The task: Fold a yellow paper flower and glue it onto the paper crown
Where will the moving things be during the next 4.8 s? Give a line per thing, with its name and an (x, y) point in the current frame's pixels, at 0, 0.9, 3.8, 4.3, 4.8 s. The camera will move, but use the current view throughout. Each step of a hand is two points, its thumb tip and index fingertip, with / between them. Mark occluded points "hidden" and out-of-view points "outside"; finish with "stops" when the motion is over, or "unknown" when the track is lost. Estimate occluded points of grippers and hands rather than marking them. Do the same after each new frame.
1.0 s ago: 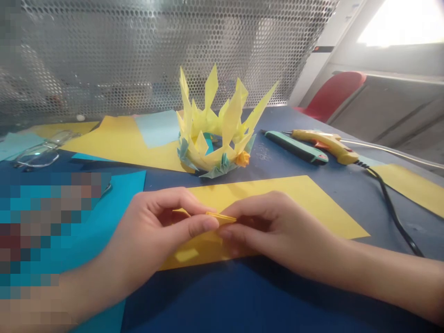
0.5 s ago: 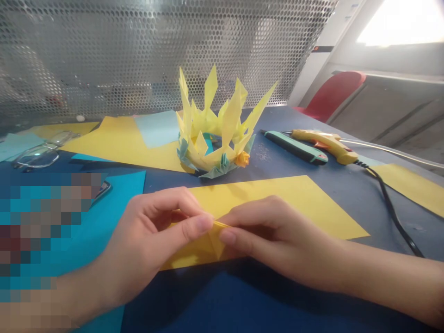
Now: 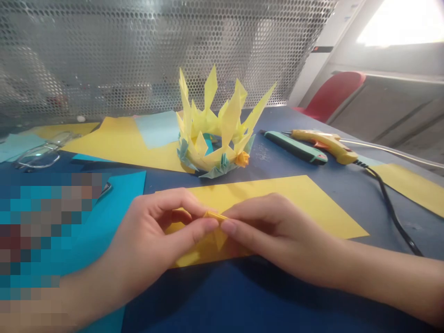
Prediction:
small folded yellow paper flower: (216, 228) (218, 230) (226, 230) (228, 229) (229, 214)
right hand: (218, 225)/(239, 255) (221, 225)/(247, 260) (230, 224)/(273, 251) (235, 233)/(260, 249) (223, 199)/(229, 232)

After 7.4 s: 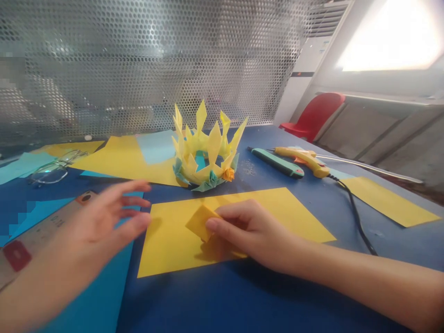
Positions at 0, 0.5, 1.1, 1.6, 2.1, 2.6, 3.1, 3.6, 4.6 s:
small folded yellow paper flower: (203, 224) (206, 227) (204, 237) (204, 239) (203, 238) (201, 239) (199, 237) (197, 237) (194, 239)
left hand: (164, 210)/(163, 193) (204, 218)/(199, 239) (205, 231)/(207, 236) (209, 235)/(209, 223) (208, 234)/(204, 218) (206, 240)/(204, 220) (198, 242)/(200, 224) (192, 235)/(195, 226) (197, 216)/(198, 225)
right hand: (201, 224)/(223, 248) (204, 210)/(222, 239) (199, 225)/(233, 244) (199, 230)/(233, 247) (203, 218)/(233, 247) (201, 218)/(227, 247) (198, 230)/(221, 253) (193, 252)/(217, 253) (195, 246)/(209, 248)

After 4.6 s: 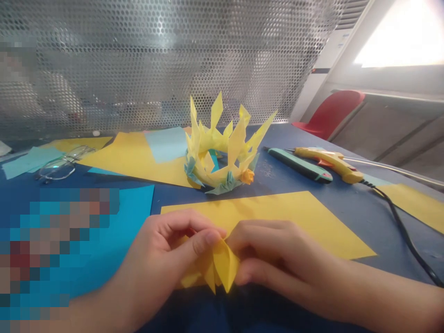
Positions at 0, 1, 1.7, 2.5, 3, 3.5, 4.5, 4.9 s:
small folded yellow paper flower: (222, 262) (225, 245) (226, 268) (221, 249) (220, 238) (222, 233) (221, 246) (220, 238)
left hand: (225, 231)/(227, 244) (229, 254)/(223, 242) (233, 256)/(225, 226) (227, 250)/(211, 243) (226, 236)/(215, 240) (227, 227)/(221, 241) (235, 254)/(230, 255) (229, 246)/(213, 253)
right hand: (225, 272)/(242, 274) (228, 245)/(251, 265) (235, 250)/(265, 289) (224, 266)/(249, 277) (229, 234)/(228, 236) (233, 227)/(217, 215) (233, 234)/(229, 231) (236, 252)/(240, 236)

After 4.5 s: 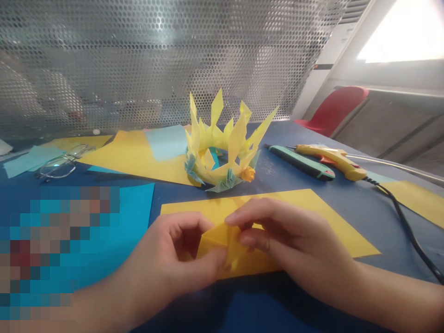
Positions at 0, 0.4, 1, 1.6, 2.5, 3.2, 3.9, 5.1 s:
small folded yellow paper flower: (221, 243) (220, 236) (213, 232) (214, 234) (217, 249) (223, 243) (216, 236) (220, 237)
left hand: (235, 251)/(230, 252) (229, 243)/(213, 250) (221, 235)/(220, 227) (228, 238)/(217, 220) (220, 254)/(218, 223) (234, 247)/(245, 262) (225, 236)/(227, 238) (234, 247)/(217, 250)
right hand: (233, 231)/(229, 229) (236, 249)/(240, 233) (236, 238)/(227, 242) (231, 241)/(223, 248) (223, 292)/(245, 262) (219, 275)/(251, 256) (213, 261)/(240, 254) (223, 248)/(235, 230)

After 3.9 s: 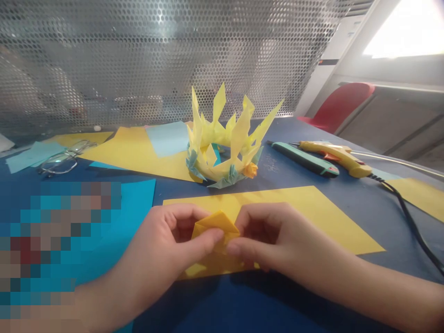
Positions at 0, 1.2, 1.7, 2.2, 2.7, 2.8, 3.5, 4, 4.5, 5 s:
small folded yellow paper flower: (219, 231) (223, 232) (223, 233) (222, 241) (218, 227) (218, 226) (217, 231) (221, 242) (219, 236) (219, 233)
left hand: (228, 231)/(230, 232) (237, 242)/(220, 245) (237, 240)/(215, 250) (235, 246)/(218, 252) (226, 216)/(221, 218) (224, 215)/(221, 222) (223, 222)/(230, 209) (232, 235)/(242, 219) (226, 227)/(234, 217) (224, 227)/(227, 215)
right hand: (216, 255)/(243, 249) (226, 242)/(238, 225) (219, 250)/(246, 243) (226, 244)/(254, 258) (230, 235)/(236, 226) (231, 234)/(232, 229) (230, 224)/(233, 234) (234, 225)/(239, 231) (223, 234)/(240, 238) (221, 236)/(243, 241)

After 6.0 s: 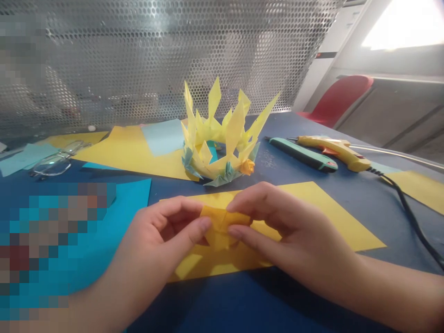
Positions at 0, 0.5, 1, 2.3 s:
small folded yellow paper flower: (221, 227) (215, 229) (210, 226) (214, 228)
left hand: (217, 215)/(215, 217) (220, 216)/(214, 229) (218, 212)/(214, 228) (223, 232)/(209, 238)
right hand: (227, 226)/(230, 215) (248, 233)/(238, 244) (240, 233)/(231, 243) (219, 249)/(220, 229)

